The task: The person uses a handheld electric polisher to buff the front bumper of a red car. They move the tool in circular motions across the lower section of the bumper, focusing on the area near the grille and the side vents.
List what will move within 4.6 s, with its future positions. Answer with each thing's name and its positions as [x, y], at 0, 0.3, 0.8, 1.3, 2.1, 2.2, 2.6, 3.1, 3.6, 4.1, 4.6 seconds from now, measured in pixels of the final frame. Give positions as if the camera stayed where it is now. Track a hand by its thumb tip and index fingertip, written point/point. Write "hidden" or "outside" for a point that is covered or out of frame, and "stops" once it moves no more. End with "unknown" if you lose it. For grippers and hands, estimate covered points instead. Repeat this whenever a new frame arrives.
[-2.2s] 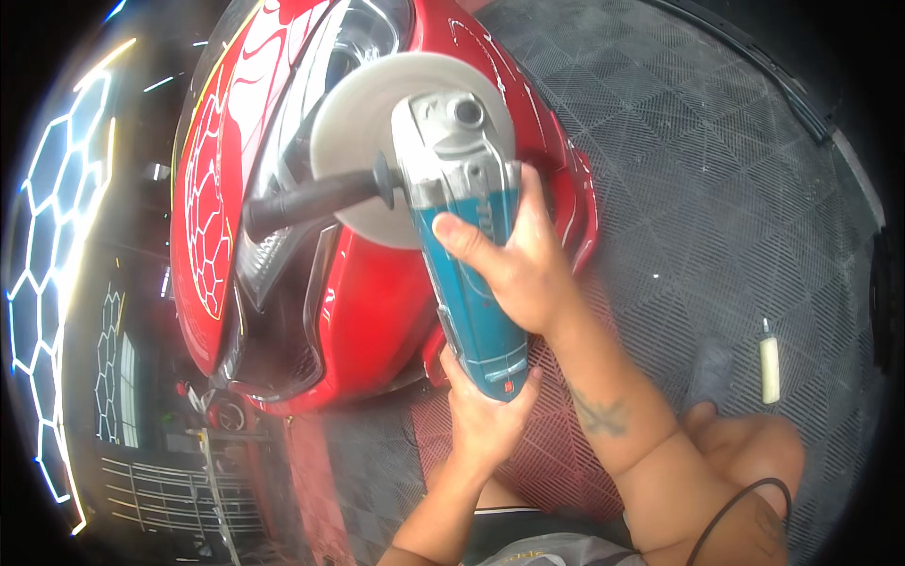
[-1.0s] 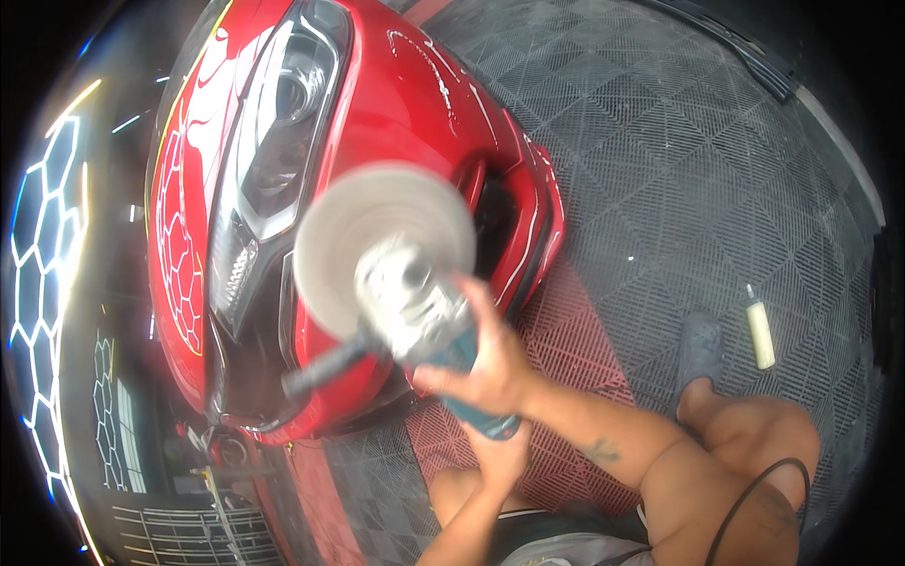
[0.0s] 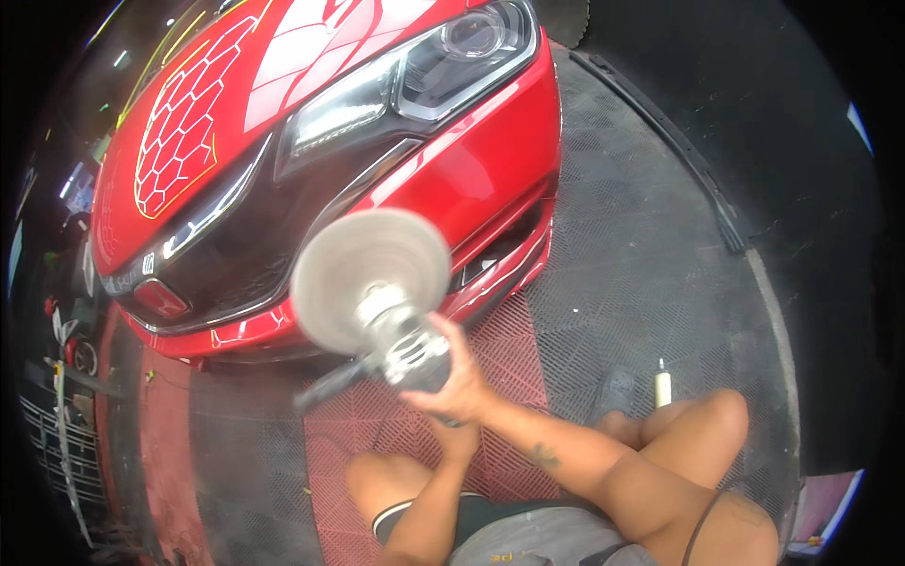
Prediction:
teal electric polisher with round pad: [399, 334] [539, 241] [457, 319] [345, 395] [544, 230] [541, 229] [530, 235] [523, 233] [457, 288] [528, 204] [471, 247]
left hand: [475, 397]/[437, 380] [537, 370]/[494, 335] [486, 403]/[452, 384] [435, 413]/[419, 398] [535, 358]/[493, 326] [525, 356]/[487, 321] [520, 365]/[486, 332] [526, 364]/[483, 335] [478, 408]/[437, 380] [528, 344]/[492, 317] [501, 367]/[455, 337]
right hand: [405, 396]/[434, 311] [538, 266]/[552, 227] [433, 383]/[468, 315] [352, 443]/[351, 378] [542, 233]/[541, 224] [535, 232]/[532, 229] [523, 250]/[523, 236] [514, 254]/[521, 222] [451, 334]/[481, 284] [526, 216]/[544, 198] [470, 272]/[512, 227]

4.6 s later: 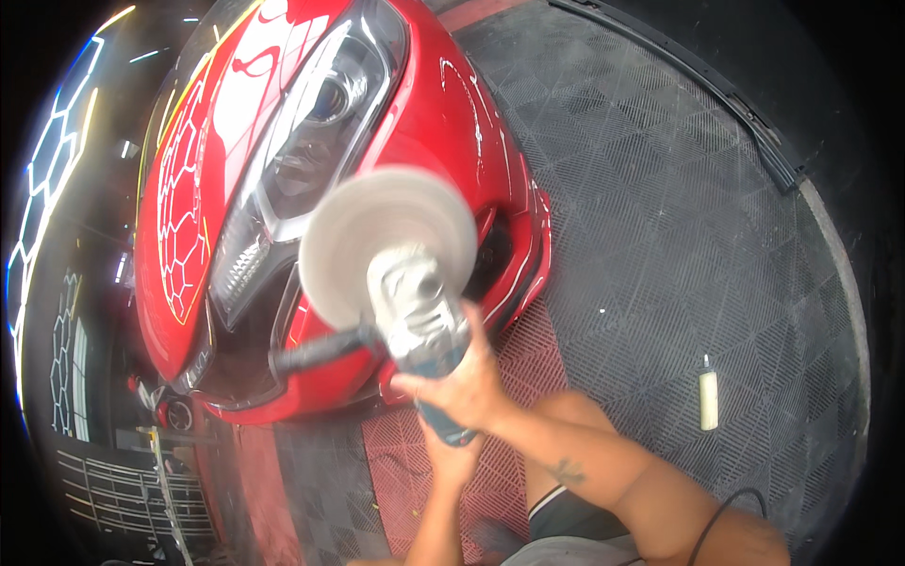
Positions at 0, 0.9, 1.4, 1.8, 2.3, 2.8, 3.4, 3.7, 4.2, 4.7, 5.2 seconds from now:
teal electric polisher with round pad: [417, 317] [407, 335] [388, 368] [404, 333] [362, 360] [406, 341] [368, 348] [383, 339] [404, 324] [379, 359] [364, 376]
left hand: [482, 420]/[434, 395] [462, 433]/[427, 409] [470, 447]/[433, 421] [438, 457]/[397, 409] [418, 464]/[374, 426] [438, 431]/[394, 389] [420, 422]/[374, 386] [425, 418]/[383, 382] [439, 408]/[396, 372] [416, 431]/[374, 396] [398, 440]/[361, 413]
right hand: [396, 383]/[446, 297] [379, 394]/[432, 320] [378, 426]/[420, 350] [377, 383]/[431, 313] [337, 416]/[371, 356] [405, 348]/[413, 321] [365, 354]/[373, 329] [379, 351]/[387, 323] [394, 339]/[405, 304] [370, 373]/[375, 347] [354, 394]/[360, 366]

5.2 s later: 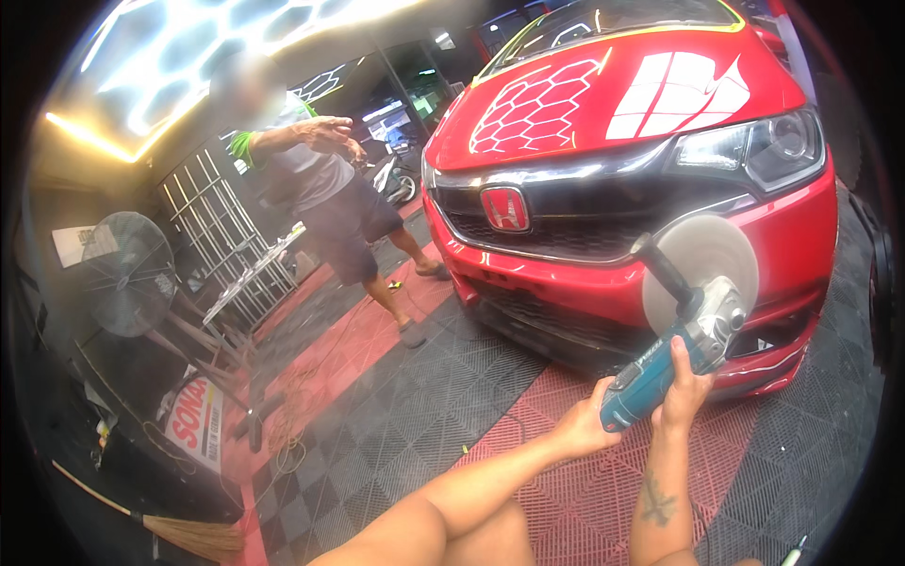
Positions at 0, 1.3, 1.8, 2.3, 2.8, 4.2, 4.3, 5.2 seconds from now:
teal electric polisher with round pad: [689, 340] [784, 351] [718, 368] [784, 350] [716, 375] [641, 405] [617, 407] [661, 399]
left hand: [622, 432]/[616, 376] [701, 423]/[712, 355] [628, 435]/[639, 376] [705, 420]/[720, 356] [629, 431]/[643, 374] [550, 452]/[566, 400] [527, 448]/[545, 400] [575, 450]/[588, 396]
right hand: [682, 340]/[700, 327] [792, 370]/[768, 340] [729, 395]/[715, 355] [792, 369]/[771, 338] [730, 400]/[717, 356] [639, 434]/[616, 396] [614, 434]/[592, 401] [663, 427]/[639, 391]

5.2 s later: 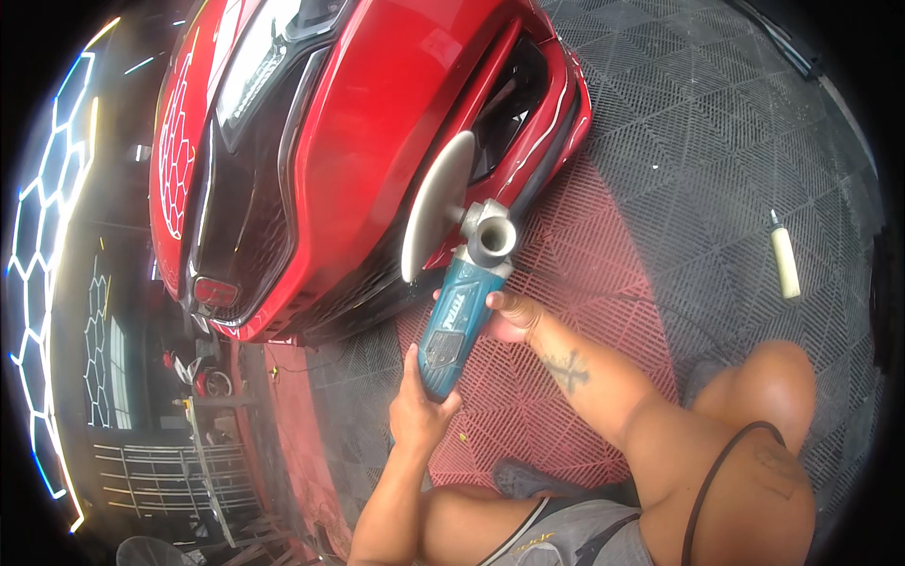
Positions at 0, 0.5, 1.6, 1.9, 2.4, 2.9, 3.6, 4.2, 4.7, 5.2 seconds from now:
teal electric polisher with round pad: [470, 269] [430, 335] [482, 237] [456, 293] [472, 263] [470, 289] [469, 279] [449, 256] [546, 90] [440, 243]
left hand: [456, 387]/[406, 343] [421, 434]/[376, 396] [467, 367]/[412, 318] [453, 409]/[399, 368] [461, 386]/[409, 339] [477, 403]/[418, 364] [455, 396]/[406, 355] [451, 369]/[403, 329] [541, 245]/[471, 187] [449, 360]/[396, 324]
right hand: [492, 299]/[443, 286] [446, 369]/[413, 356] [509, 270]/[450, 250] [473, 325]/[431, 313] [491, 294]/[444, 283] [496, 317]/[446, 300] [487, 319]/[436, 293] [458, 296]/[438, 268] [576, 101]/[511, 104] [443, 285]/[432, 247]

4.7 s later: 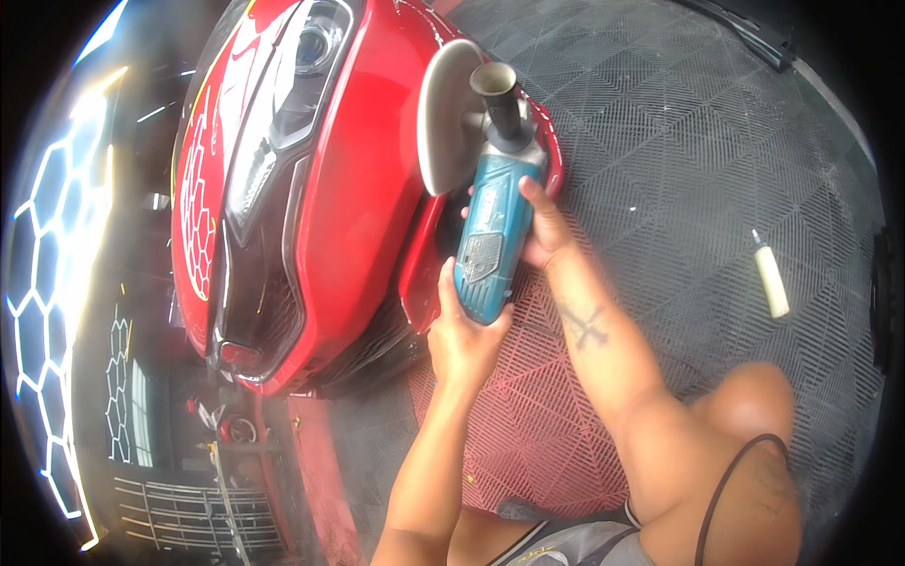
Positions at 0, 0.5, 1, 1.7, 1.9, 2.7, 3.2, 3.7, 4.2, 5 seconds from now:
teal electric polisher with round pad: [502, 167] [425, 316] [405, 348] [454, 194] [459, 169] [455, 184] [395, 293] [443, 411] [404, 390] [360, 387]
left hand: [510, 315]/[445, 268] [442, 418]/[394, 387] [421, 436]/[381, 408] [549, 334]/[476, 291] [561, 347]/[472, 285] [570, 369]/[486, 289] [407, 431]/[415, 304] [434, 442]/[473, 403] [399, 406]/[437, 377] [357, 381]/[388, 360]
right hand: [527, 177]/[475, 182] [424, 357]/[417, 321] [401, 397]/[398, 360] [477, 287]/[459, 207] [525, 261]/[499, 196] [509, 293]/[509, 194] [444, 431]/[474, 314] [450, 485]/[465, 402] [410, 457]/[418, 381] [355, 452]/[357, 381]

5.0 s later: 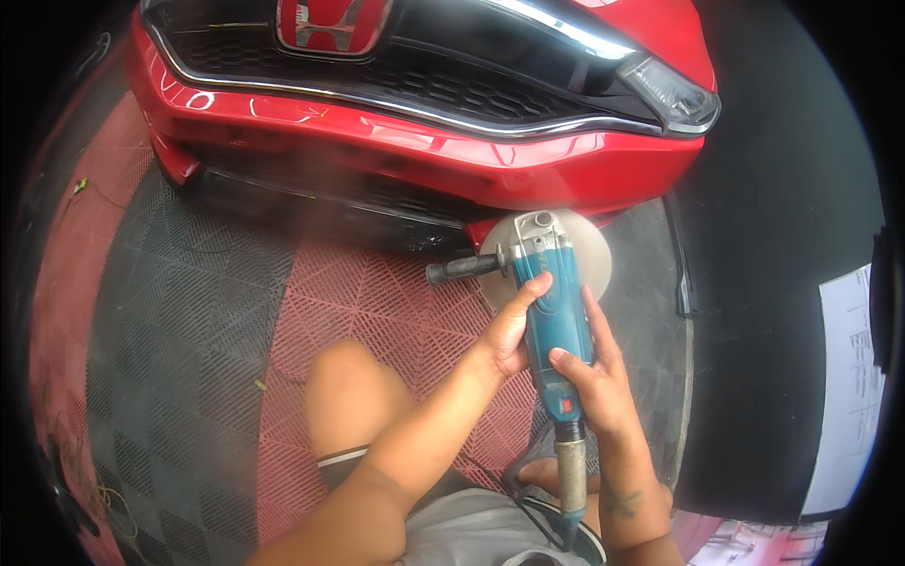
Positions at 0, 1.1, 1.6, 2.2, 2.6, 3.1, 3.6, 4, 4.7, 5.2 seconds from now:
teal electric polisher with round pad: [547, 283] [469, 292] [497, 289] [575, 283] [604, 286] [523, 314] [562, 311] [528, 328] [555, 309] [480, 300]
left hand: [539, 272]/[569, 281] [469, 283]/[488, 286] [492, 286]/[517, 290] [589, 282]/[586, 286] [621, 289]/[614, 297] [529, 323]/[536, 316] [569, 323]/[579, 317] [538, 339]/[543, 331] [564, 325]/[567, 314] [483, 302]/[492, 298]
right hand: [552, 353]/[584, 287] [482, 356]/[503, 295] [501, 368]/[533, 301] [610, 357]/[611, 294] [638, 361]/[635, 299] [551, 394]/[558, 322] [583, 394]/[596, 322] [554, 401]/[560, 335] [571, 390]/[582, 323] [505, 374]/[513, 306]

